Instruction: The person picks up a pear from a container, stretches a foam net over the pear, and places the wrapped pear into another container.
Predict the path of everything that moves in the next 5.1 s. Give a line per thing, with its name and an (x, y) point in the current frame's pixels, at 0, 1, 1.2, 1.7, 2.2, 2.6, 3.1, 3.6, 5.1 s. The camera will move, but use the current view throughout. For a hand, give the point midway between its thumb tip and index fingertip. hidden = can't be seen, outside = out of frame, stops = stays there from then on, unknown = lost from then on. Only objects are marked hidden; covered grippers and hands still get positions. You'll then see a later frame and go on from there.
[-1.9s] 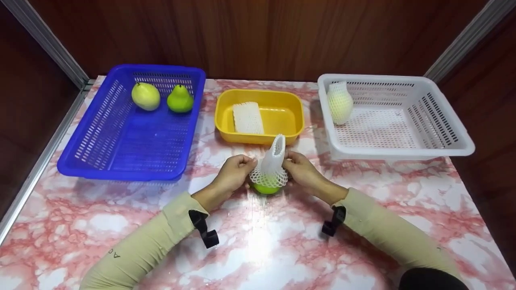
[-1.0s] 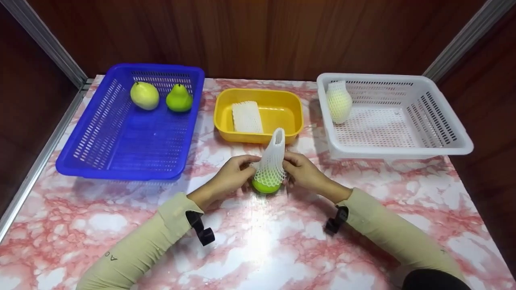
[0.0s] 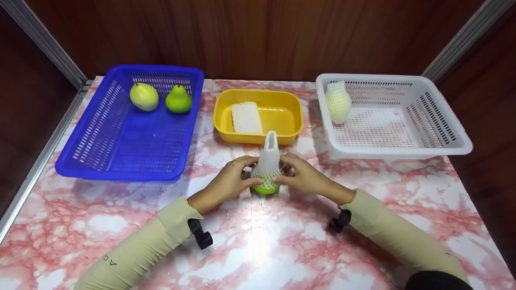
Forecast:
green pear: (266, 180) (265, 181) (265, 180) (266, 181) (265, 181) (266, 181) (266, 180) (266, 180) (272, 147)
white foam net sleeve: (268, 164) (266, 173) (266, 172) (266, 176) (266, 178) (267, 179) (267, 178) (266, 179) (272, 144)
left hand: (268, 167) (262, 175) (264, 171) (266, 175) (263, 178) (263, 177) (267, 175) (267, 176) (268, 142)
right hand: (275, 170) (277, 182) (275, 174) (276, 177) (277, 182) (276, 179) (276, 178) (275, 181) (286, 147)

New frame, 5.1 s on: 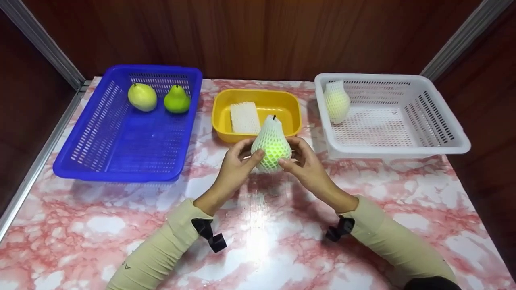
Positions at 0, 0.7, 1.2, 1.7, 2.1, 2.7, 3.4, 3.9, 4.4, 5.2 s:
green pear: (271, 147) (273, 144) (273, 144) (274, 143) (277, 143) (276, 143) (276, 143) (276, 144) (276, 147) (278, 158)
white foam net sleeve: (271, 144) (273, 141) (273, 140) (274, 139) (277, 140) (276, 140) (276, 140) (276, 141) (277, 143) (278, 158)
left hand: (267, 142) (260, 139) (264, 140) (260, 138) (266, 140) (262, 140) (262, 141) (268, 142) (270, 144) (271, 156)
right hand: (284, 147) (294, 142) (292, 140) (296, 140) (295, 141) (295, 140) (296, 141) (291, 142) (288, 145) (289, 155)

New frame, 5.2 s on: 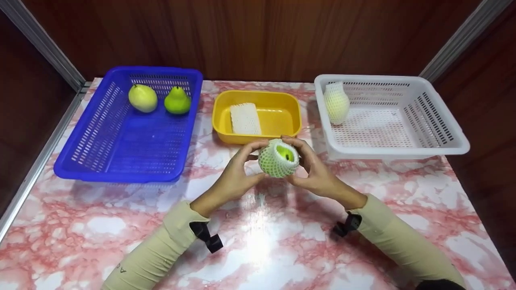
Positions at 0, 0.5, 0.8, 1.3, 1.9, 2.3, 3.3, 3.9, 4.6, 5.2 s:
green pear: (278, 159) (281, 156) (285, 152) (314, 126) (349, 77) (369, 56) (370, 97) (366, 104) (362, 106) (362, 107)
white foam net sleeve: (278, 159) (282, 153) (287, 149) (317, 122) (353, 73) (372, 52) (371, 94) (367, 101) (362, 103) (362, 104)
left hand: (271, 157) (275, 153) (277, 146) (285, 138) (325, 142) (338, 142) stops
right hand: (289, 156) (291, 152) (295, 147) (325, 121) (360, 74) (374, 56) (378, 90) (372, 99) (367, 101) (367, 102)

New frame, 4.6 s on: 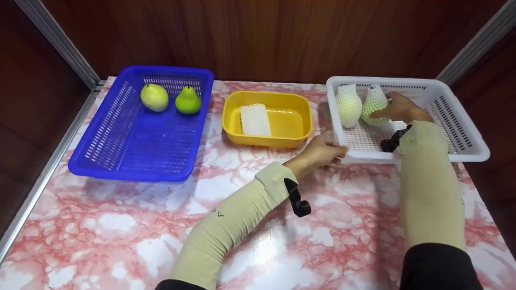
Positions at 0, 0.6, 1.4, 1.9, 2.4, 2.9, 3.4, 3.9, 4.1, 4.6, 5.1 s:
left hand: (349, 146) (349, 147) (350, 147) (349, 146) (349, 148) (349, 148) (349, 147) (348, 147) (347, 148) (324, 151) (277, 104)
right hand: (380, 104) (380, 105) (382, 104) (377, 99) (374, 98) (376, 96) (380, 89) (385, 84) (386, 82) (382, 69) (361, 66)

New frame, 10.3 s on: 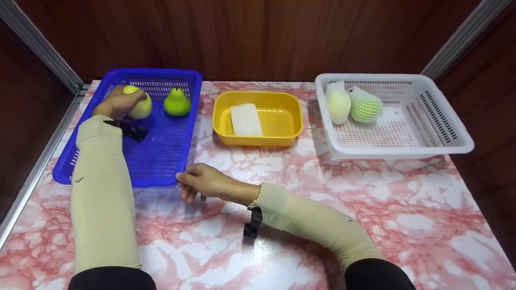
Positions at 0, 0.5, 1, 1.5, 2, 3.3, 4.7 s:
yellow pear: (137, 102) (131, 100) (126, 95) (117, 120) (150, 153) (232, 181) (276, 194)
left hand: (147, 93) (143, 90) (134, 86) (125, 108) (156, 143) (237, 176) (278, 192)
right hand: (183, 181) (185, 178) (208, 162) (219, 150) (211, 156) (239, 178) (281, 191)

